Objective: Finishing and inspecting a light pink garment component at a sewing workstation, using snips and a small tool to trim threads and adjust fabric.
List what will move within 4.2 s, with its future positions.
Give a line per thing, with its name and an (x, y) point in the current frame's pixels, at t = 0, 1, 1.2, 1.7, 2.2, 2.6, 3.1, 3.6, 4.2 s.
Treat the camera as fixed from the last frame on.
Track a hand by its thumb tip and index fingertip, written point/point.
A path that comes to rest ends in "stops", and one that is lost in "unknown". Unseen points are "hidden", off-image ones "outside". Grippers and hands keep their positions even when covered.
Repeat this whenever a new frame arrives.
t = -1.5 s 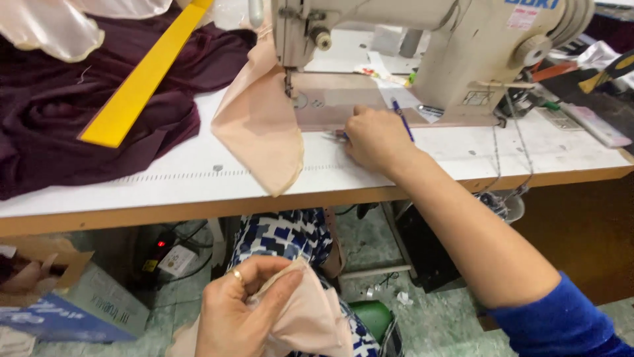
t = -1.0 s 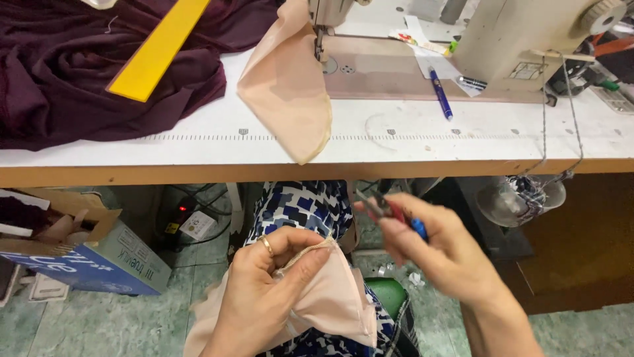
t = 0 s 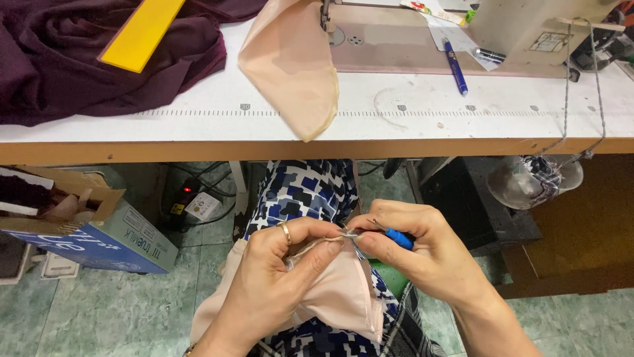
light pink garment piece: (322, 291) (314, 281) (308, 271) (311, 273) (312, 277) stops
red thread snips: (361, 233) (400, 68) (420, 74) stops
blue seam ripper: (396, 237) (438, 78) (423, 129) (380, 270) (381, 272) stops
left hand: (338, 246)/(344, 238) (321, 229)/(323, 235) (311, 222)/(311, 221) (312, 229)/(319, 230) (314, 229)/(320, 233) (314, 229)/(321, 236) (314, 230)/(320, 238) stops
right hand: (359, 236)/(346, 238) (402, 70)/(387, 71) (375, 243)/(326, 219) (348, 245)/(325, 224) (346, 247)/(326, 225) (345, 249)/(325, 227) stops

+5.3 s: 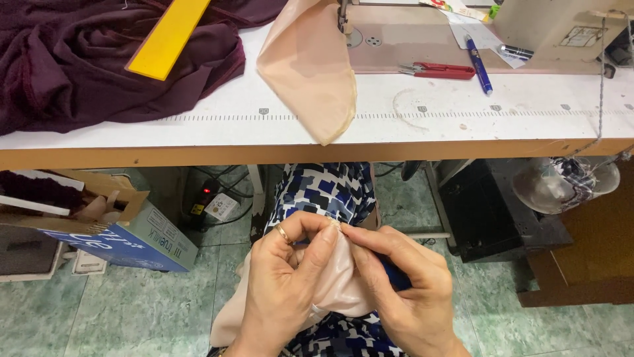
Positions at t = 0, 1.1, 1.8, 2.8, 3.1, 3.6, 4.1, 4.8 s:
blue seam ripper: (395, 275) (400, 272) (396, 252) (396, 278) (395, 287) (395, 288) (389, 289) (383, 290)
left hand: (332, 233)/(338, 238) (336, 235)/(344, 247) (329, 236)/(337, 248) (325, 244)/(335, 251) (330, 246)/(332, 257) (332, 246)/(330, 258) (330, 248)/(329, 260) (333, 246)/(331, 263)
right hand: (356, 250)/(343, 232) (362, 250)/(344, 230) (358, 253)/(353, 246) (374, 250)/(348, 228) (357, 264)/(340, 229) stops

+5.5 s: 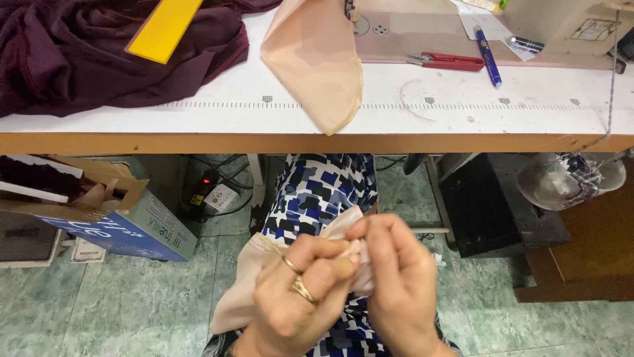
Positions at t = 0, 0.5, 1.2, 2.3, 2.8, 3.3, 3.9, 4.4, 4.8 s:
light pink garment piece: (342, 253) (349, 267) (348, 270) (349, 270) (348, 272) (348, 272) (347, 272) stops
blue seam ripper: hidden hidden (404, 277) hidden (407, 283) (407, 284) (402, 280) (410, 257) (464, 220)
left hand: (353, 252)/(352, 260) (345, 247)/(346, 250) (349, 245)/(343, 254) (345, 245)/(344, 255) (344, 243)/(342, 253) (345, 243)/(344, 253) (343, 242)/(344, 254) (350, 245)/(345, 255) (340, 238)/(340, 253)
right hand: (376, 229)/(352, 237) (380, 248)/(356, 225) (372, 258)/(349, 230) (379, 246)/(357, 231) (372, 259)/(351, 232) (369, 258)/(350, 232) (365, 255)/(351, 234) (365, 250)/(372, 238) (427, 207)/(427, 214)

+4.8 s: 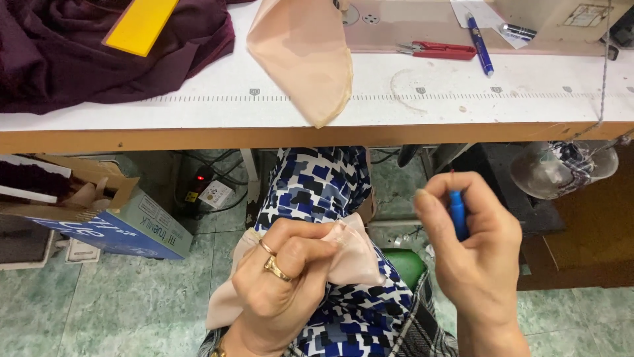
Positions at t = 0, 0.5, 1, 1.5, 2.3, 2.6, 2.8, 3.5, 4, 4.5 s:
light pink garment piece: (339, 262) (341, 265) (337, 265) (348, 252) (336, 256) (329, 263) (327, 269) (335, 282) (333, 280) (338, 261)
red thread snips: (439, 51) (439, 51) (439, 51) (439, 51) (419, 12) (415, 103) (410, 195) (363, 224) (395, 198) (406, 205)
blue seam ripper: (457, 211) (396, 242) (430, 256) (489, 13) (489, 50) (489, 71) stops
left hand: (330, 233)/(331, 248) (341, 239)/(336, 247) (330, 232)/(329, 231) (334, 216)/(337, 220) (341, 209)/(341, 207) (333, 202)/(334, 209) (329, 199)/(330, 208) (338, 206)/(336, 215) (333, 198)/(332, 210) (318, 212)/(318, 187)
right hand: (419, 199)/(419, 206) (353, 234)/(356, 236) (393, 235)/(392, 252) (462, 35)/(463, 51) (417, 14)/(418, 14) (418, 109)/(414, 117) (417, 182)/(360, 180) (366, 221)/(362, 232) (397, 214)/(370, 210) (361, 221)/(370, 229)

